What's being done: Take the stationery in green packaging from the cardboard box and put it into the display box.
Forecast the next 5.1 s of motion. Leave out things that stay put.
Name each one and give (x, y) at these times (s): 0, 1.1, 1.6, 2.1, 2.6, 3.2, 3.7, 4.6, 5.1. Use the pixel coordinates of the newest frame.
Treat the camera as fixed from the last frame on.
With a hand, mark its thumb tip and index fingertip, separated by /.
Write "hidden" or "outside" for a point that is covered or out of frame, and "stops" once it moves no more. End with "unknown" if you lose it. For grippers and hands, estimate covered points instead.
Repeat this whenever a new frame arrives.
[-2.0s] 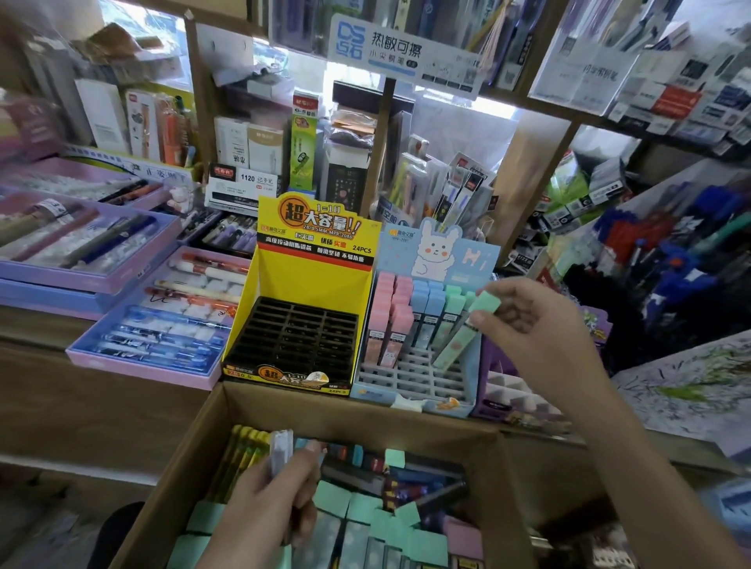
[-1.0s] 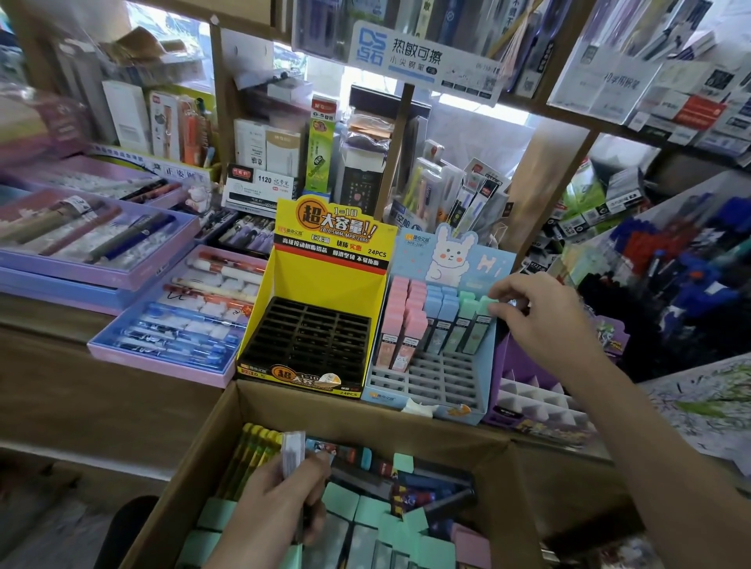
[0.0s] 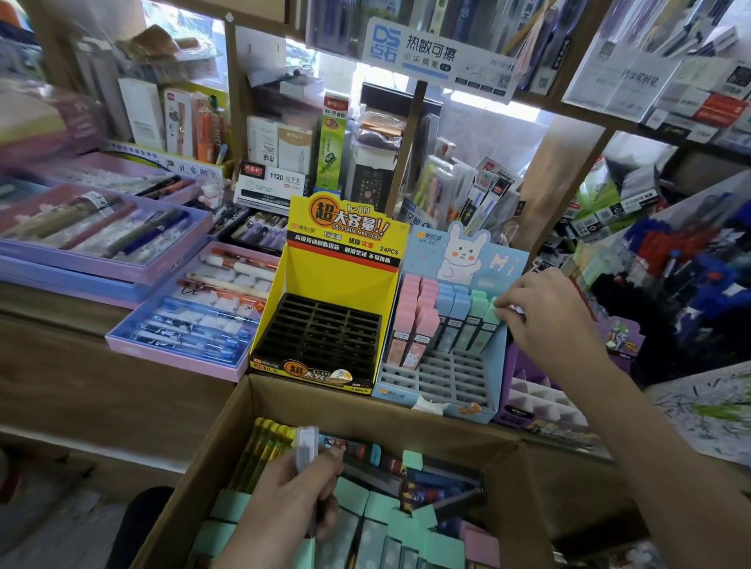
green-capped pencil lead case: hidden (379, 440) (355, 456) (381, 458) (485, 346) (486, 328) (489, 332) stops
green-capped pencil lead case: hidden (310, 544) (288, 484) (304, 476) (321, 476) (323, 472) (325, 477) (332, 465) (346, 460)
left hand: (342, 453)/(324, 483) (357, 447)/(361, 460) (337, 454)/(328, 432) (343, 445)/(345, 446) (339, 454)/(352, 451) (336, 463)/(354, 457) (332, 451)/(352, 443) (339, 467)/(346, 461) (349, 478)/(353, 463)
right hand: (503, 306)/(502, 309) (418, 406)/(404, 404) (378, 452)/(373, 443) (376, 440)/(379, 433) (500, 328)/(500, 320) (498, 311)/(498, 303) (500, 309)/(495, 299) (508, 313)/(511, 322) (441, 456)/(439, 460)

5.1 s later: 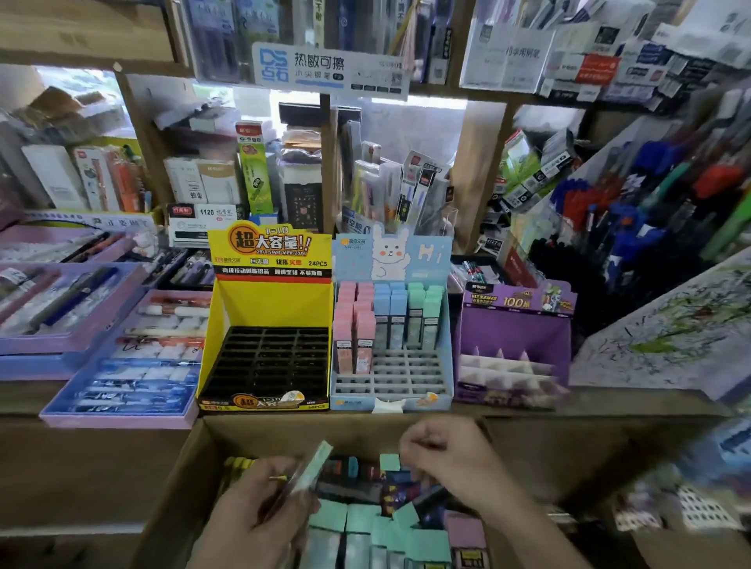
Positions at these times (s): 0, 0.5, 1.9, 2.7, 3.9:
green-capped pencil lead case: (303, 481) (334, 373) (419, 321) stops
left hand: (308, 499)/(310, 482) (341, 382)/(341, 371) (422, 295)/(426, 279) (426, 297)/(426, 289) (428, 294)/(425, 287)
right hand: (406, 452)/(403, 457) (406, 466)/(407, 472) stops

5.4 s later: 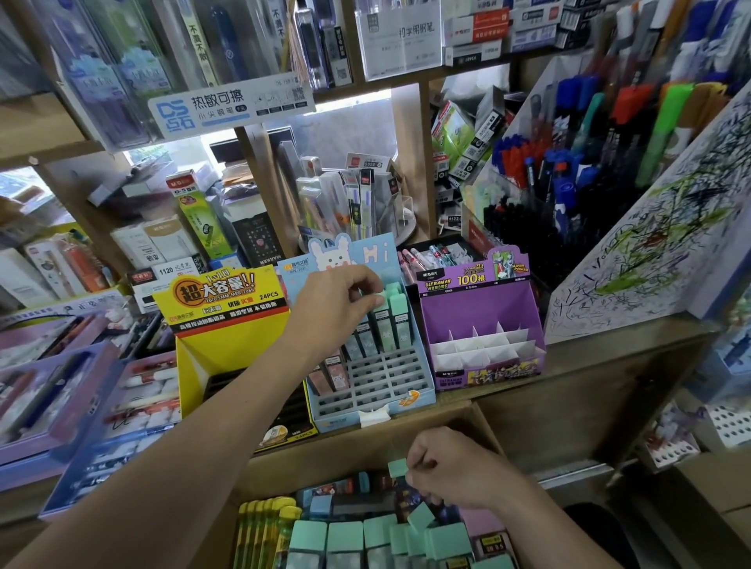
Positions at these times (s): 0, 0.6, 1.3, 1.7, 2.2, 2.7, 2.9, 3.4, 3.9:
left hand: (382, 297)/(380, 293) (369, 304)/(373, 294) (273, 560)/(274, 531) outside outside outside outside outside outside
right hand: (408, 474)/(408, 471) (408, 473)/(407, 470) (386, 513)/(386, 507) outside outside outside outside outside outside

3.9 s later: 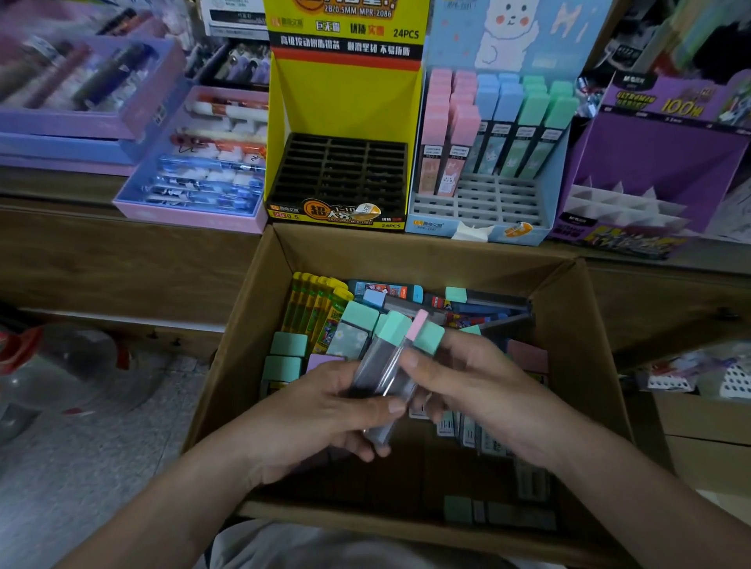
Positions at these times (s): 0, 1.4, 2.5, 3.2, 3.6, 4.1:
green-capped pencil lead case: (499, 513) (464, 519) (423, 501) (417, 513) (440, 434) (512, 273)
green-capped pencil lead case: (405, 381) (393, 384) (392, 383) (391, 382) (391, 359) (427, 244)
pink-capped pencil lead case: (397, 361) (383, 363) (386, 363) (385, 363) (378, 342) (407, 241)
green-capped pencil lead case: (378, 358) (365, 363) (367, 361) (366, 361) (358, 344) (385, 249)
left hand: (401, 406)/(414, 389) (388, 411)/(394, 386) (391, 409)/(397, 387) (388, 406)/(394, 387) (388, 384)/(393, 373) (423, 279)/(427, 278)
right hand: (404, 359)/(391, 354) (470, 492)/(469, 506) (430, 495)/(411, 455) (420, 509)/(408, 494) (428, 410)/(416, 403) (506, 274)/(505, 249)

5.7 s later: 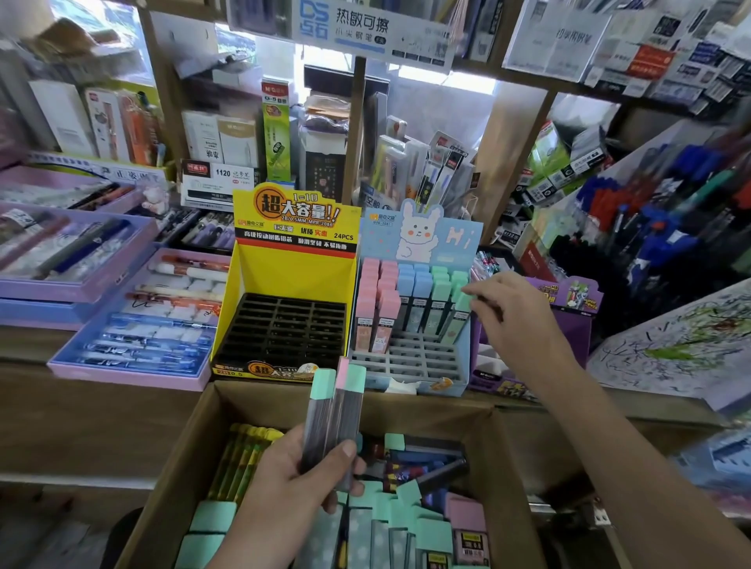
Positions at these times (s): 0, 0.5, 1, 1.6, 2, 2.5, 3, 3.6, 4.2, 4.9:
green-capped pencil lead case: (350, 420) (354, 421) (363, 424) (374, 411) (404, 382) (450, 313) (444, 318) (439, 318) (444, 310) (444, 310)
pink-capped pencil lead case: (337, 411) (339, 411) (345, 410) (341, 407) (323, 401) (326, 401) (329, 402) (332, 400) (348, 404) (388, 332)
green-capped pencil lead case: (317, 422) (319, 422) (325, 425) (321, 421) (306, 417) (308, 417) (311, 417) (313, 417) (321, 419) (301, 415)
left hand: (352, 446)/(350, 432) (358, 447)/(354, 432) (362, 447)/(368, 434) (363, 447)/(361, 440) (345, 439)/(350, 441) (340, 427)/(342, 443) (342, 429)/(341, 447) (343, 431)/(350, 443) (351, 440)/(358, 441) (320, 416)/(337, 413)
right hand: (477, 298)/(466, 288) (439, 336)/(432, 322) (388, 378)/(377, 374) (386, 380)/(381, 377) (430, 352)/(417, 326) (469, 298)/(465, 281) (460, 302)/(454, 285) (456, 297)/(456, 300) (389, 354)/(380, 349) (409, 312)/(408, 304)

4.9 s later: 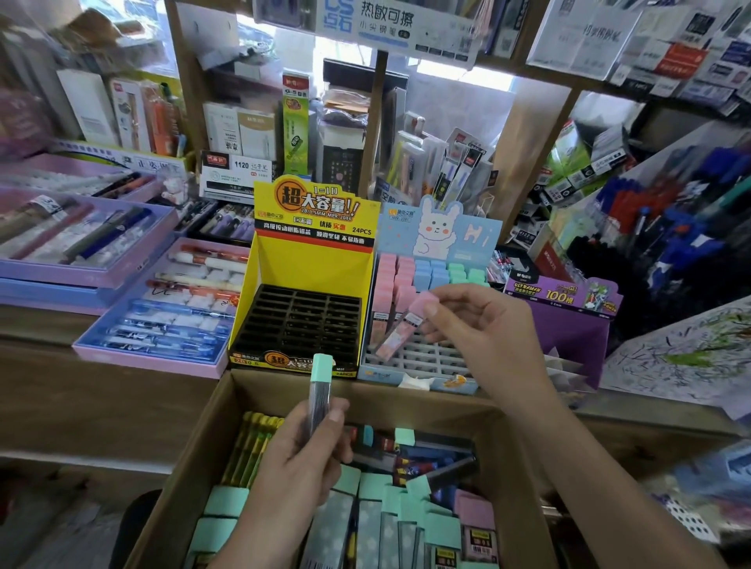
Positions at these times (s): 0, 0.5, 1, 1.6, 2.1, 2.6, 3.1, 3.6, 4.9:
pink-capped pencil lead case: (405, 326) (406, 326) (389, 325) (381, 326) stops
green-capped pencil lead case: (318, 405) (317, 402) (320, 403) (325, 402) (348, 418) (429, 381) (494, 339) (484, 321) (485, 326)
left hand: (337, 407)/(354, 404) (331, 409)/(347, 404) (331, 409)/(351, 406) (327, 403)/(356, 403) (333, 403)/(371, 410) (420, 377)/(419, 381) (478, 343)/(481, 343) (474, 317)/(465, 307) (410, 385)/(419, 375)
right hand: (427, 307)/(426, 299) (421, 306)/(416, 290) (405, 307)/(399, 295) (396, 321)/(397, 315) (431, 427)/(429, 426) (425, 447)/(428, 448) (429, 446)/(431, 443) (428, 446)/(430, 437) (424, 446)/(424, 438)

